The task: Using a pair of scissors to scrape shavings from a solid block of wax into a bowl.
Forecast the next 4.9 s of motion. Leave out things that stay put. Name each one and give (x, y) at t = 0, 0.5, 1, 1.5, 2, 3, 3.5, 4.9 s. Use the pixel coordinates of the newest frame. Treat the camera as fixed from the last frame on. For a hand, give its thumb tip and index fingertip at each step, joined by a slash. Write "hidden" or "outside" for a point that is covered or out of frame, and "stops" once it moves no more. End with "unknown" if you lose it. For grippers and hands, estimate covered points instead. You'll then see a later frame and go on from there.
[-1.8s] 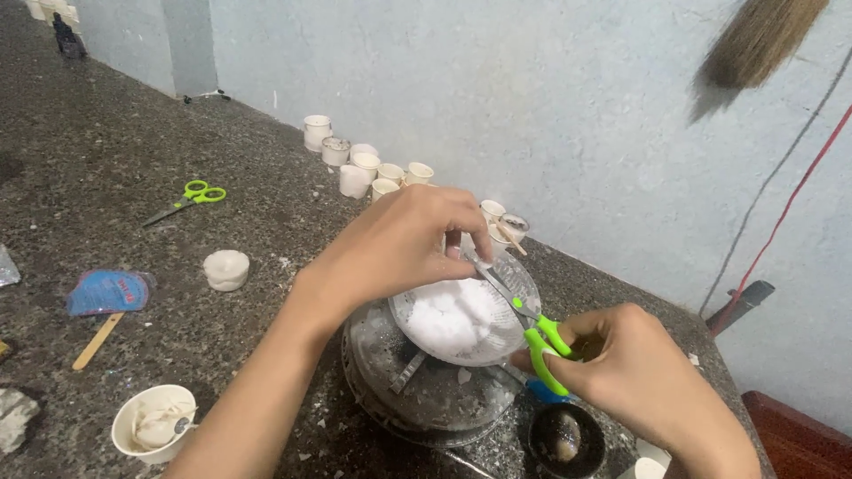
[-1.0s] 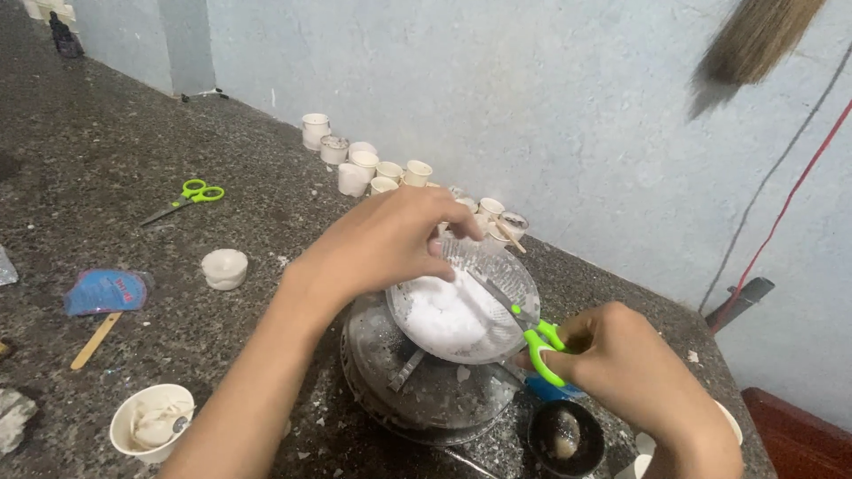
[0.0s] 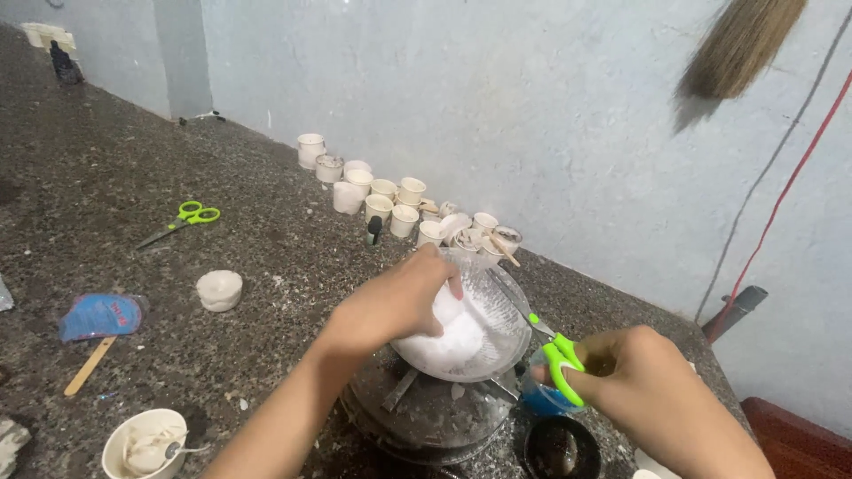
green-handled scissors: (547, 335) (548, 335) (532, 325) (547, 326) (544, 327) (520, 332) (514, 332) (507, 331)
white wax block: (449, 301) (452, 245) (466, 242) (477, 247) (464, 255) (469, 258) (464, 265) (457, 261)
left hand: (426, 331)/(455, 304) (458, 280)/(469, 240) (472, 257)/(484, 229) (481, 247)/(508, 237) (471, 254)/(494, 247) (479, 254)/(498, 253) (474, 262)/(492, 263) (476, 264)/(483, 257)
right hand: (526, 370)/(571, 410) (532, 373)/(549, 398) (537, 365)/(545, 389) (551, 369)/(535, 381) (553, 366)/(535, 381) (520, 375)/(522, 398) (520, 371)/(514, 400) (504, 373)/(517, 391)

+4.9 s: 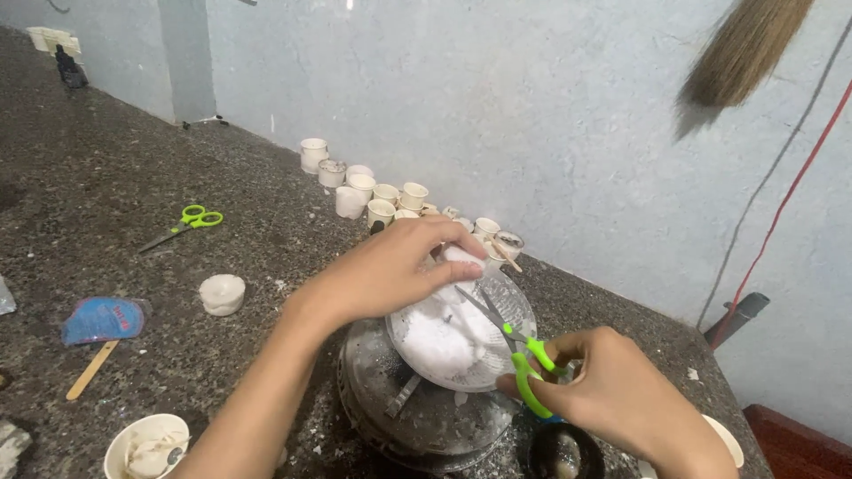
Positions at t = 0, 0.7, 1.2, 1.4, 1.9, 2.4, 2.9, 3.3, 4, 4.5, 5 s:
green-handled scissors: (511, 338) (510, 333) (511, 329) (526, 334) (513, 331) (515, 329) (516, 324) (525, 325) (514, 330) (517, 331) (534, 336)
white wax block: (462, 267) (449, 257) (452, 243) (445, 247) (456, 252) (460, 256) (450, 251) (444, 245) (467, 251) (462, 256) (456, 261)
left hand: (481, 271)/(487, 263) (459, 262)/(486, 262) (465, 246)/(483, 236) (458, 243)/(479, 231) (469, 252)/(486, 243) (470, 259)/(497, 246) (462, 257)/(482, 245) (455, 235)/(474, 219) (482, 258)/(493, 237) (476, 256)/(495, 236) (469, 255)/(489, 245)
right hand: (508, 381)/(521, 399) (515, 375)/(526, 400) (505, 368)/(523, 386) (510, 371)/(554, 404) (500, 375)/(527, 396) (519, 372)/(546, 401) (526, 370)/(524, 395) (534, 371)/(520, 381) (501, 373)/(561, 400) (530, 372)/(551, 403) (552, 380)/(527, 394)

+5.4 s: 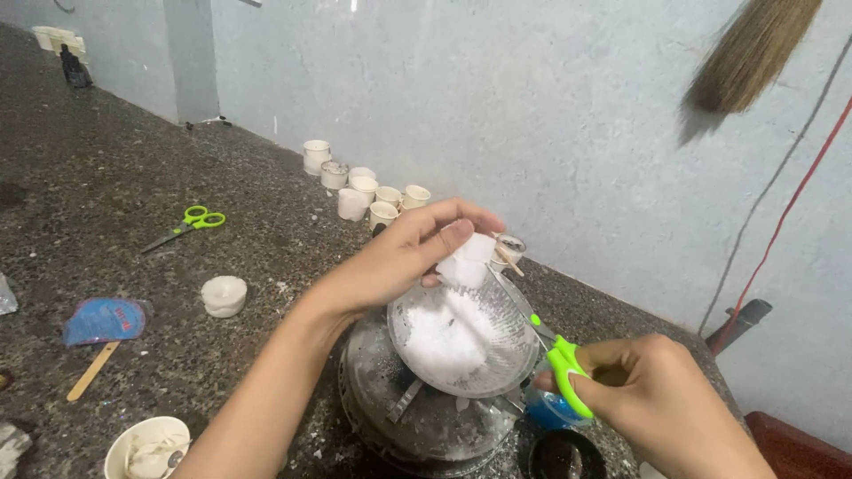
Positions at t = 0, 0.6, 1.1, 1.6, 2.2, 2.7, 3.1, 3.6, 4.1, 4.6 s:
green-handled scissors: (546, 337) (538, 325) (509, 313) (489, 294) (486, 287) (492, 282) (478, 290) (451, 289) (469, 288) (480, 278)
white wax block: (466, 258) (462, 219) (449, 178) (445, 166) (460, 178) (475, 191) (463, 174) (449, 159) (440, 156) (466, 177)
left hand: (474, 227)/(502, 231) (468, 237)/(470, 182) (442, 190)/(452, 149) (432, 174)/(442, 141) (440, 183)/(452, 148) (456, 194)/(459, 161) (445, 181)/(463, 141) (429, 165)/(449, 123) (418, 158)/(439, 133) (448, 180)/(464, 149)
right hand: (555, 375)/(535, 388) (526, 361)/(539, 396) (488, 356)/(490, 374) (494, 327)/(446, 348) (515, 321)/(450, 348) (513, 312)/(453, 341) (483, 333)/(443, 345) (440, 328)/(421, 354) (473, 331)/(436, 358) (483, 302)/(446, 342)

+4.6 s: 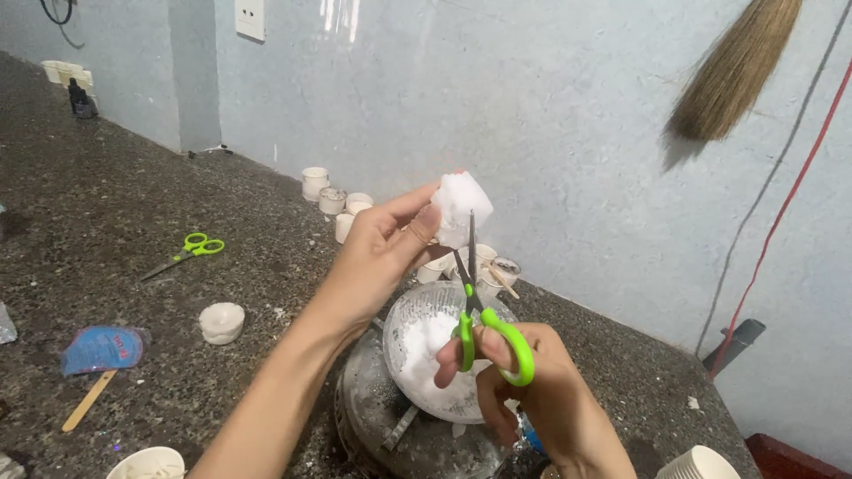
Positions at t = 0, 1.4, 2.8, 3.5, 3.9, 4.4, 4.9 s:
green-handled scissors: (477, 305) (478, 338) (525, 371) (507, 366) stops
white wax block: (461, 208) (438, 244) (437, 315) (437, 321) (437, 321) (431, 320) (430, 318)
left hand: (444, 212)/(459, 180) (429, 248)/(432, 230) (446, 342)/(422, 306) (450, 352)/(422, 302) (450, 351)/(416, 299) (445, 348)/(404, 300) (442, 350)/(409, 298)
right hand: (480, 328)/(444, 369) (469, 374)/(499, 416) (530, 417)/(555, 423) (508, 421)/(550, 423) (512, 414)/(551, 419) (510, 413)/(556, 430) (507, 413)/(568, 423)

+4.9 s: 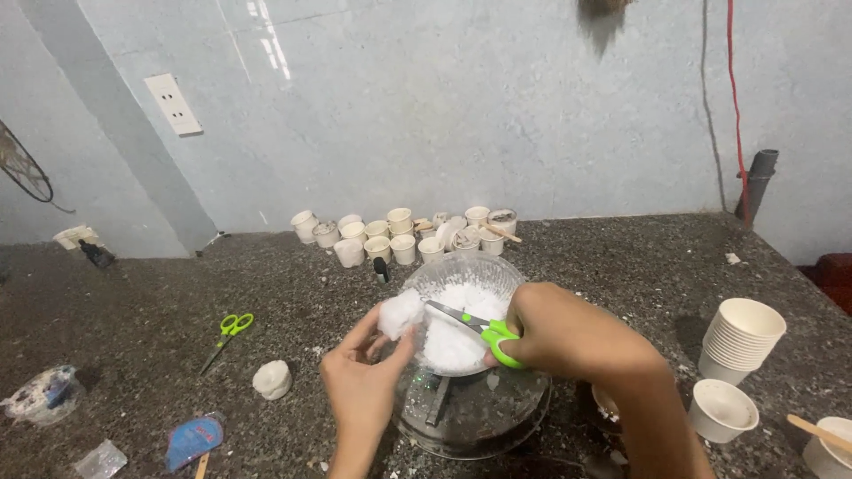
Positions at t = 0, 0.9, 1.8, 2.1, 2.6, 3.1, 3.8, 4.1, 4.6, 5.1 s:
green-handled scissors: (475, 325) (460, 324) (477, 321) (489, 313) (468, 322) (453, 325) (465, 325) (469, 325) (460, 319) (452, 326)
right hand: (491, 364)/(539, 352) (478, 365)/(510, 358) (501, 357)/(539, 349) (516, 348)/(556, 337) (481, 365)/(530, 353) (464, 370)/(505, 363) (493, 360)/(520, 356) (501, 354)/(531, 344) (470, 363)/(506, 364) (454, 376)/(511, 350)

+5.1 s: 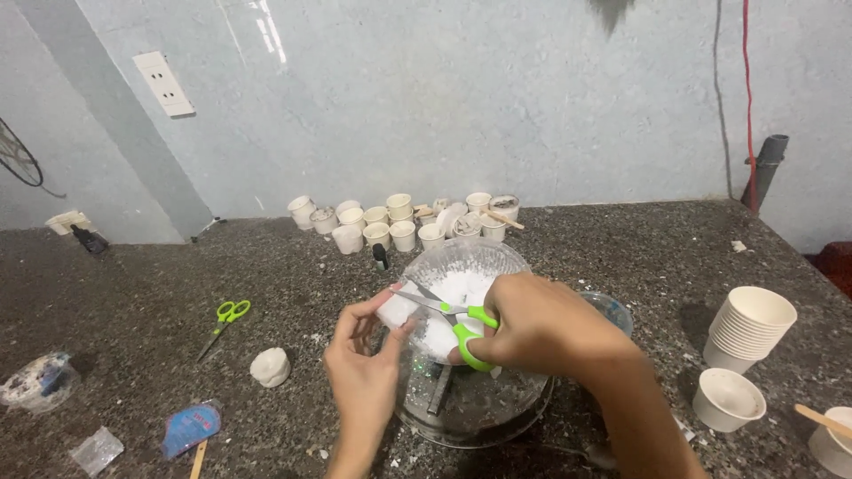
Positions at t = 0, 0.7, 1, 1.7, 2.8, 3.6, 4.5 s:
green-handled scissors: (454, 314) (457, 314) (461, 314) (470, 319) (484, 299) (474, 318) (475, 306)
left hand: (410, 326)/(391, 300) (409, 324)/(388, 299) (407, 328)/(389, 299) (402, 330)/(393, 306) (406, 319)/(384, 293) (396, 314)/(387, 285) (414, 324)/(389, 289)
right hand: (456, 365)/(515, 339) (476, 356)/(508, 355) (482, 352)/(513, 350) (491, 355)/(540, 337) (514, 330)/(556, 325) (499, 361)/(546, 340) (496, 348)/(547, 329)

